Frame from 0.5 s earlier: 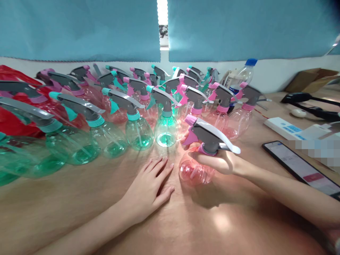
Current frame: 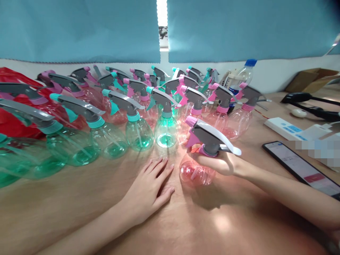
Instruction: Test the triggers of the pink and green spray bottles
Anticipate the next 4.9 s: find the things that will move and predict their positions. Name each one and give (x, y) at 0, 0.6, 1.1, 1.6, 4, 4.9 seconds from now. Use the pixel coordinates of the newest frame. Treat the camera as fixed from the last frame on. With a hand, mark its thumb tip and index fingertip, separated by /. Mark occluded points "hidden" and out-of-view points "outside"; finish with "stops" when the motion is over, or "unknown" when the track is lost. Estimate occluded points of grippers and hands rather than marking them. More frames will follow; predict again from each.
right hand: (196, 153)/(203, 153) (195, 155)/(174, 140) (193, 155)/(177, 146) (194, 157)/(198, 159) (190, 168)/(200, 166) unknown

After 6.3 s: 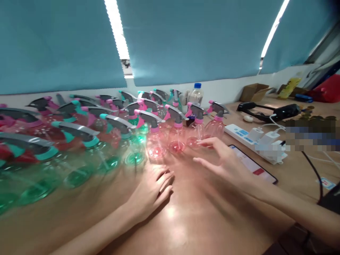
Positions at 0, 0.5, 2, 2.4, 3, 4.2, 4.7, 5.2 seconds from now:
green spray bottle: outside outside hidden (87, 216) (158, 188) (163, 184) stops
left hand: (169, 186)/(175, 177) outside/(13, 240) unknown
right hand: (198, 159)/(200, 145) (41, 236)/(40, 230) outside outside (129, 185)/(114, 165) (134, 183)/(123, 155) (138, 177)/(126, 160) (142, 179)/(124, 157)

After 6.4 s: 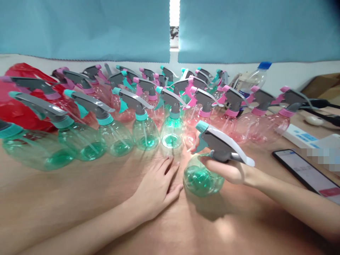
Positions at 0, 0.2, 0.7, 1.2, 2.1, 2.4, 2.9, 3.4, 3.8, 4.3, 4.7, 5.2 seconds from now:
right hand: (207, 162)/(203, 157) (206, 162)/(193, 154) (203, 161)/(201, 162) (203, 162)/(199, 160) (200, 161)/(182, 138) (205, 163)/(184, 145) (212, 163)/(207, 157) (204, 162)/(184, 136) (198, 159)/(183, 140) (201, 162)/(186, 135) (207, 162)/(184, 140) (208, 160)/(194, 157)

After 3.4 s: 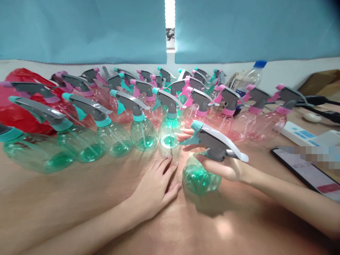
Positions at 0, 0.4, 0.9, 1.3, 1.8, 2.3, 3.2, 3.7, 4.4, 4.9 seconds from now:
right hand: (200, 161)/(179, 136) (194, 158)/(178, 139) (197, 161)/(182, 135) (202, 161)/(179, 139) (203, 159)/(189, 156) (202, 162)/(187, 148) (196, 159)/(182, 134) (199, 157)/(182, 139) (200, 155)/(180, 136) (201, 155)/(193, 152)

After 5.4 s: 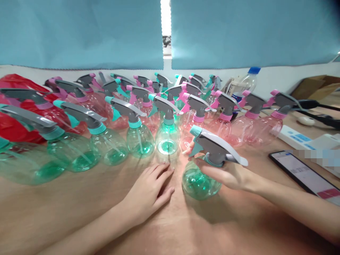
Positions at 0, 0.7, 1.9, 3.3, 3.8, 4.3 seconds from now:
green spray bottle: (204, 173) (204, 173) (205, 173) (192, 181) (122, 212) (7, 249)
left hand: (172, 188)/(175, 171) (172, 188)/(176, 171) (172, 188)/(175, 171) (176, 203)/(177, 173) (115, 238)/(102, 194) outside

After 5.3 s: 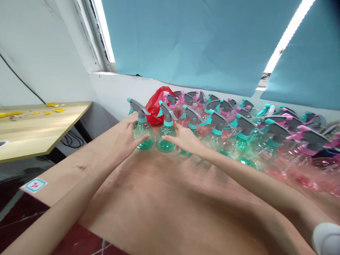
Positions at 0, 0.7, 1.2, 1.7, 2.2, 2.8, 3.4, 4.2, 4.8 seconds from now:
green spray bottle: (167, 135) (167, 135) (179, 154) (241, 184) (318, 205) outside outside outside outside
right hand: (163, 137)/(171, 124) (162, 136)/(170, 127) (176, 160)/(183, 142) (256, 197)/(250, 177) (323, 189)/(311, 166) outside outside outside/(315, 157) outside/(323, 165)

